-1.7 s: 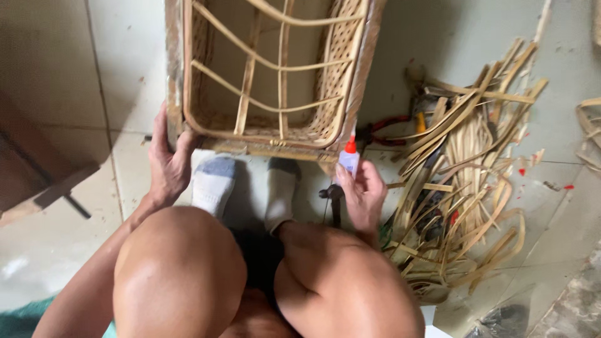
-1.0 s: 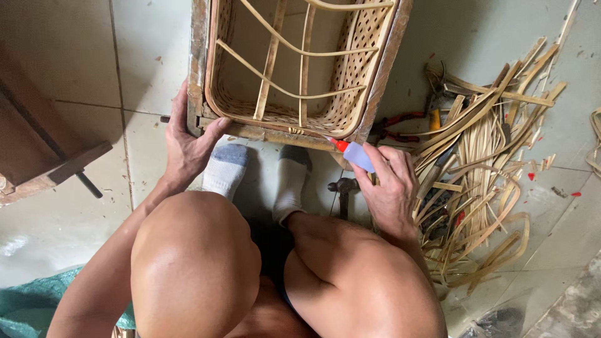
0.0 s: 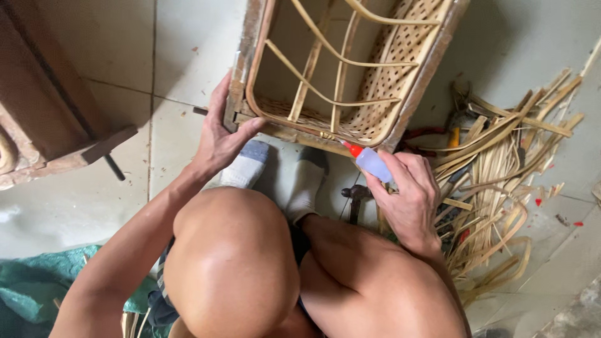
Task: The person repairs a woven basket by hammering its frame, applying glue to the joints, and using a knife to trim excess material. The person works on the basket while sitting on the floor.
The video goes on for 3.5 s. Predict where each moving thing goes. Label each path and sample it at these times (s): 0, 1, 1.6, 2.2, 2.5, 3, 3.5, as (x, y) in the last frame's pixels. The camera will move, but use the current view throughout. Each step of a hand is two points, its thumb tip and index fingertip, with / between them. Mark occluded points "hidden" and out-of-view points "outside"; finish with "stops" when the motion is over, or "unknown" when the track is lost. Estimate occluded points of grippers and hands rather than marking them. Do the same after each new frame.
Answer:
woven basket in wooden mold frame: (343, 47) (349, 39) (344, 26) (347, 27) (351, 22) stops
glue bottle with red cap: (370, 161) (332, 152) (304, 146) (310, 75) (275, 44) (263, 42) (258, 25)
left hand: (263, 123)/(231, 71) (263, 131)/(233, 74) (257, 131)/(230, 78) (249, 119)/(232, 81) (247, 113)/(231, 83) stops
right hand: (368, 171)/(380, 150) (331, 162)/(338, 141) (306, 158)/(311, 138) (326, 78)/(316, 54) (291, 31)/(277, 21) (282, 29)/(262, 19) (264, 5)/outside

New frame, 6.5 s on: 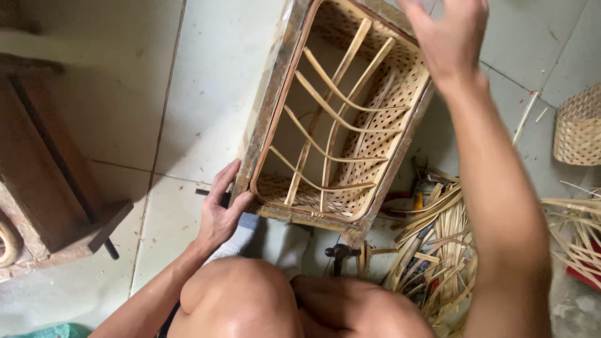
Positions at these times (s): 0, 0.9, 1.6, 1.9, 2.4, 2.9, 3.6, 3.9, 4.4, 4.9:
woven basket in wooden mold frame: (340, 113) (336, 109) (332, 108) (334, 107) (330, 109) (332, 107) (330, 108) (328, 110) stops
glue bottle with red cap: hidden (361, 3) (389, 14) (401, 19) (393, 28) (415, 40) (433, 58) (440, 106) (400, 144) (387, 172)
left hand: (250, 195)/(237, 163) (243, 130)/(246, 116) (243, 127)/(247, 114) (245, 127)/(249, 114) (245, 126)/(249, 113) (245, 125)/(248, 111) (246, 125)/(247, 112) (244, 123)/(246, 110) (249, 123)/(251, 110) (249, 124)/(253, 108)
right hand: (417, 8)/outside (370, 8)/outside unknown

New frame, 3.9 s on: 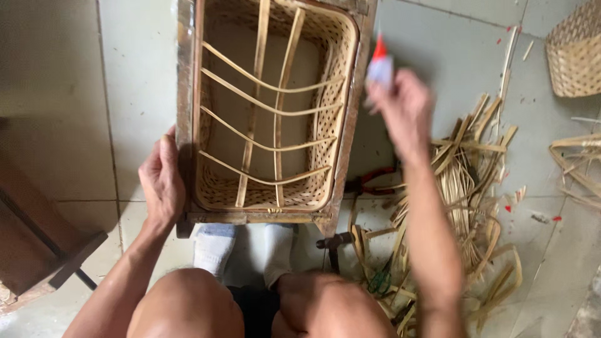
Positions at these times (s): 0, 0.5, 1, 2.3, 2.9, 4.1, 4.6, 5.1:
woven basket in wooden mold frame: (272, 105) (271, 108) (269, 109) (274, 103) (274, 103) (278, 58) (248, 92) (286, 107)
glue bottle with red cap: (379, 69) (353, 122) (349, 154) (367, 180) (377, 105) hidden (365, 100) (388, 124)
left hand: (166, 140)/(178, 126) (166, 140)/(180, 125) (162, 140)/(177, 123) (132, 155)/(175, 143) (154, 14)/(186, 28) (103, 156)/(141, 111) (188, 215)/(183, 201) (191, 153)/(128, 103)
right hand: (372, 82)/(377, 76) (358, 121)/(353, 132) (352, 157)/(347, 162) (352, 188)/(357, 178) (363, 107)/(373, 102) (352, 159)/(370, 153) (310, 203)/(311, 193) (388, 112)/(388, 112)

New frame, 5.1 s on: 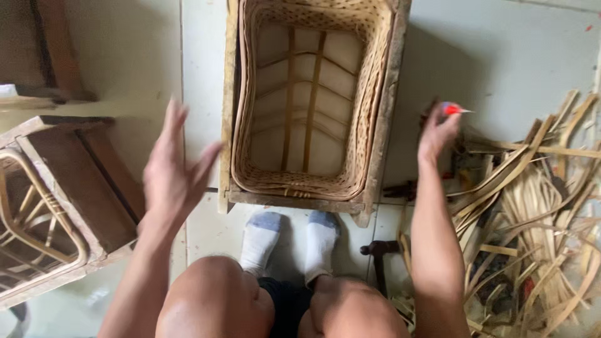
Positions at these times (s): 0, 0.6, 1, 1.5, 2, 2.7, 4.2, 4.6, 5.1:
woven basket in wooden mold frame: (310, 99) (299, 89) (301, 90) (301, 90) (300, 94) (299, 95) (296, 87) (287, 98) (227, 77)
glue bottle with red cap: (445, 111) (252, 101) (248, 88) (245, 86) (247, 107) (251, 142) (301, 53) (322, 66) (285, 107)
left hand: (220, 147)/(169, 105) (222, 78)/(212, 80) (227, 80)/(216, 77) (230, 82)/(216, 77) (231, 80)/(217, 76) (233, 80)/(215, 76) (240, 99)/(202, 65) (213, 154)/(193, 119) (126, 118)/(144, 55)
right hand: (445, 97)/(445, 98) (246, 114)/(250, 105) (244, 108)/(242, 99) (247, 105)/(235, 95) (256, 122)/(238, 115) (250, 152)/(255, 152) (298, 65)/(302, 60) (328, 80)/(324, 52) (292, 115)/(286, 99)

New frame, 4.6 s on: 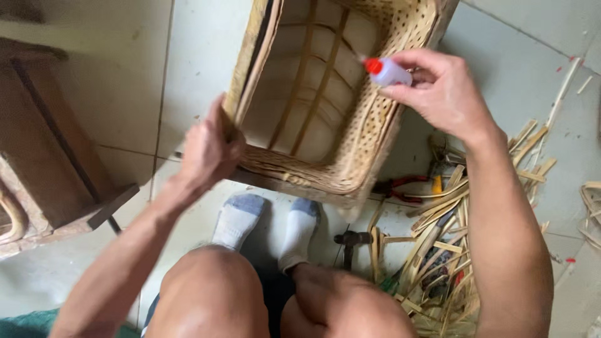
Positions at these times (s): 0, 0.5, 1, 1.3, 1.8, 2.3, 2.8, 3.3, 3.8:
woven basket in wooden mold frame: (324, 89) (307, 58) (325, 59) (318, 58) (311, 54) (313, 61) (302, 64) (290, 55) (308, 55)
glue bottle with red cap: (388, 72) (322, 99) (313, 90) (308, 85) (301, 78) (335, 77) (354, 76) (355, 67) (470, 134)
left hand: (235, 129)/(220, 84) (186, 76)/(238, 10) (222, 91)/(249, 32) (223, 88)/(244, 30) (219, 74)/(233, 12) (199, 45)/(240, 17) (218, 40)/(222, 17) (200, 29)/(214, 7) (196, 11)/outside
right hand: (386, 88)/(389, 58) (325, 108)/(323, 90) (290, 82)/(302, 75) (284, 82)/(294, 67) (305, 84)/(313, 76) (337, 84)/(341, 73) (355, 82)/(357, 70) (369, 67)/(368, 69) (448, 143)/(461, 128)

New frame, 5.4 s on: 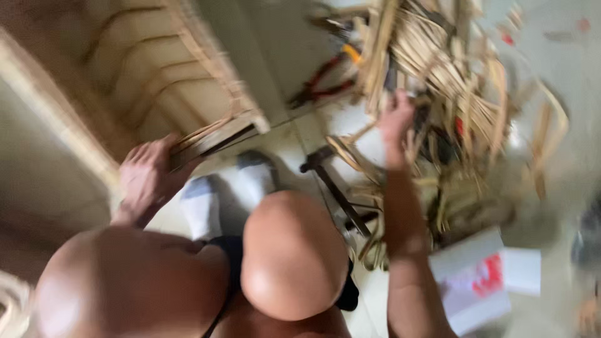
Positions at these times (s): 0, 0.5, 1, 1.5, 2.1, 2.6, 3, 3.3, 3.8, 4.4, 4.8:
woven basket in wooden mold frame: (127, 61) (133, 70) (148, 64) (133, 63) (135, 65) (136, 69) (135, 61) (134, 59) (105, 62) (125, 60) (120, 63)
knife with wooden handle: (398, 105) (400, 122) (263, 135) (252, 111) (268, 121) (279, 121) (288, 119) (291, 122) (216, 86) (163, 186) (173, 186)
left hand: (187, 160)/(179, 133) (213, 157)/(192, 118) (227, 141)/(229, 118) (219, 133)/(216, 101) (220, 135)/(221, 108) (222, 137)/(222, 109) (219, 136)/(221, 106) (220, 135)/(220, 105) (151, 138)/(132, 111) (137, 165)/(119, 148) (153, 162)/(110, 146)
right hand: (394, 94)/(390, 93) (395, 129)/(389, 139) (269, 148)/(259, 122) (247, 120)/(258, 109) (276, 132)/(266, 113) (270, 122)/(271, 118) (258, 106)/(273, 120) (266, 112)/(275, 122) (228, 110)/(200, 71) (164, 199)/(152, 176) (170, 196)/(164, 174)

